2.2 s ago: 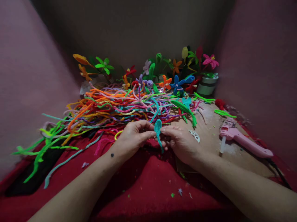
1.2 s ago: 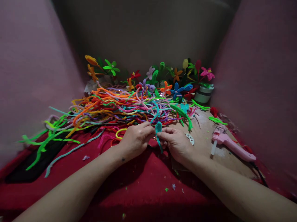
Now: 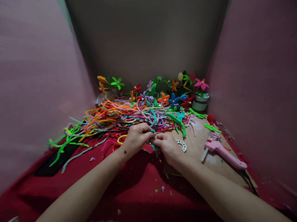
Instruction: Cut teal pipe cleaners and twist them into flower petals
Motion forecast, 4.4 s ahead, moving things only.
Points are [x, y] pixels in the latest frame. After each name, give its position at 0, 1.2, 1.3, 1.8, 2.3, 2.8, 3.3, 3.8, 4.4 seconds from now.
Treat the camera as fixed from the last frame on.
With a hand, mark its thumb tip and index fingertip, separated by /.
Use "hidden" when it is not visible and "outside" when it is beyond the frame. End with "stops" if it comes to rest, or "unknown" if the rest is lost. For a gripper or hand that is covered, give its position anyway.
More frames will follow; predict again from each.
teal pipe cleaner petal: [153, 134] [156, 134] [157, 132] [159, 131] [160, 132] [160, 131] [158, 135] [160, 134] [157, 135]
left hand: [155, 133]/[151, 137] [156, 130]/[154, 136] [156, 134]/[156, 136] [157, 137]/[155, 133] [158, 141]/[155, 144] [157, 137]/[157, 136] [155, 136]/[150, 139] [157, 143]/[157, 146] [156, 140]/[154, 142]
right hand: [150, 140]/[156, 145] [154, 136]/[159, 142] [155, 134]/[159, 140] [157, 133]/[159, 135] [157, 134]/[160, 138] [157, 134]/[158, 136] [158, 138]/[159, 142] [159, 139]/[164, 141] [157, 136]/[157, 141]

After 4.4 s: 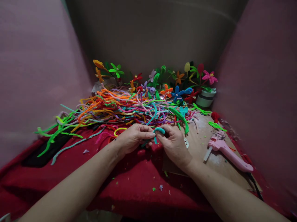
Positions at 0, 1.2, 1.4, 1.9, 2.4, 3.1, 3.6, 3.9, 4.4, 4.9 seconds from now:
teal pipe cleaner petal: [158, 130] [155, 129] [156, 129] [159, 129] [159, 129] [156, 130] [151, 128] [153, 127] [151, 125] [156, 132]
left hand: [156, 135]/[154, 138] [151, 128]/[155, 142] [150, 129]/[152, 141] [150, 135]/[150, 137] [154, 135]/[153, 142] [156, 132]/[156, 129] [153, 127]/[152, 129] [155, 131]/[152, 133] [153, 129]/[150, 131] [158, 135]/[153, 140]
right hand: [158, 132]/[157, 136] [155, 131]/[156, 134] [156, 131]/[156, 134] [156, 130]/[160, 136] [155, 132]/[159, 137] [152, 134]/[154, 138] [148, 138]/[151, 143] [149, 137]/[152, 142] [150, 135]/[150, 142] [158, 127]/[158, 130]

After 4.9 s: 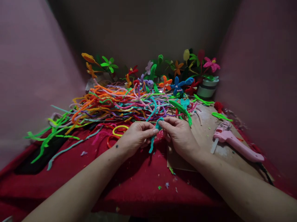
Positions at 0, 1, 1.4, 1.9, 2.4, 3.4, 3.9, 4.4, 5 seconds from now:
teal pipe cleaner petal: [157, 127] [162, 122] [159, 117] [163, 118] [187, 100] [184, 103] stops
long teal pipe cleaner: [155, 106] [155, 106] [155, 106] [155, 106] [155, 106] [155, 107] [174, 116] [158, 116] [163, 113]
left hand: [160, 130]/[155, 136] [162, 138]/[157, 141] [158, 128]/[154, 132] [162, 130]/[155, 136] [190, 99]/[187, 104] [149, 119]/[147, 121] [157, 124]/[156, 128] [140, 120]/[139, 122] [135, 120]/[129, 124]
right hand: [159, 121]/[160, 125] [160, 121]/[164, 130] [168, 113]/[163, 122] [159, 122]/[160, 130] [160, 126]/[158, 135] [149, 144]/[150, 153] [164, 115]/[160, 114] [174, 107]/[171, 110] [184, 101]/[178, 103]

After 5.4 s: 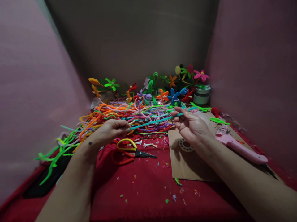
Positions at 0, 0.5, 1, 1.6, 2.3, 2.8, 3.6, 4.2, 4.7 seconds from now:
long teal pipe cleaner: [160, 121] [153, 125] [190, 120] [200, 136] [161, 133] [162, 130] [162, 131] stops
yellow and red scissors: [136, 154] [136, 154] [136, 154] [136, 154] [137, 154] [136, 135] [142, 136] stops
left hand: [132, 131]/[130, 134] [147, 131]/[147, 136] [154, 135]/[153, 136] [156, 137]/[156, 140] [131, 156]/[131, 154] [130, 143]/[129, 142] [134, 142]/[134, 141] [132, 142]/[134, 141] [131, 140]/[133, 140]
right hand: [181, 110]/[177, 108] [161, 128]/[158, 119] [161, 136]/[157, 135] [158, 139]/[154, 136] [161, 134]/[158, 135] [163, 132]/[162, 131] [161, 134]/[162, 132] stops

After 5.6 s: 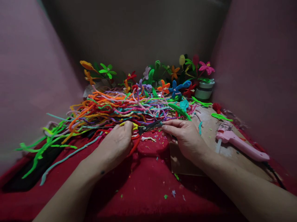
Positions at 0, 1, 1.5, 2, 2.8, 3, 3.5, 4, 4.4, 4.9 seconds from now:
long teal pipe cleaner: [161, 124] [160, 124] [158, 125] [194, 131] [147, 125] [143, 130] [143, 129] [142, 131] [153, 123] [156, 119]
yellow and red scissors: [141, 129] [141, 128] [137, 136] [112, 142] [112, 142] [112, 142] [112, 142] [112, 142] [136, 139] [135, 133]
left hand: [129, 137]/[131, 137] [126, 136]/[129, 134] [128, 141]/[124, 142] [150, 139]/[149, 146] [126, 118]/[127, 116] [149, 135]/[149, 130] [149, 130]/[142, 139] [141, 127]/[137, 138] [127, 142]/[126, 144] [128, 141]/[128, 136]
right hand: [163, 127]/[161, 127] [162, 128]/[161, 130] [164, 128]/[158, 126] [154, 142]/[150, 143] [162, 132]/[158, 133] [159, 139]/[155, 137] [153, 139]/[157, 148] [158, 140]/[149, 139] [163, 130]/[157, 135] [165, 127]/[160, 129]

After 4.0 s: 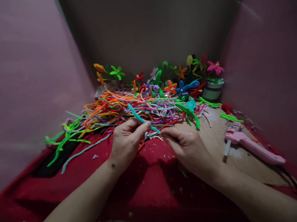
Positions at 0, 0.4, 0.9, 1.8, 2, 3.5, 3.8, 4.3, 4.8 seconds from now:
long teal pipe cleaner: [151, 128] [161, 121] [165, 117] [165, 116] [166, 117] [168, 112] [170, 111] [170, 112] [176, 108]
yellow and red scissors: [146, 137] [144, 136] [143, 131] [148, 128] [147, 128] [151, 131] [153, 129] [144, 126] [148, 134]
left hand: [150, 124]/[146, 134] [136, 138]/[135, 140] [137, 138]/[137, 133] [137, 132]/[145, 124] [137, 131]/[144, 123] [143, 135]/[148, 130] [142, 135]/[149, 128] [141, 133]/[147, 124] unknown
right hand: [166, 137]/[158, 136] [171, 128]/[165, 132] [173, 125]/[168, 127] [173, 123]/[169, 124] [173, 124]/[168, 125] [175, 124]/[169, 123] [175, 125]/[168, 129] [175, 122]/[170, 122] [181, 117]/[177, 120]

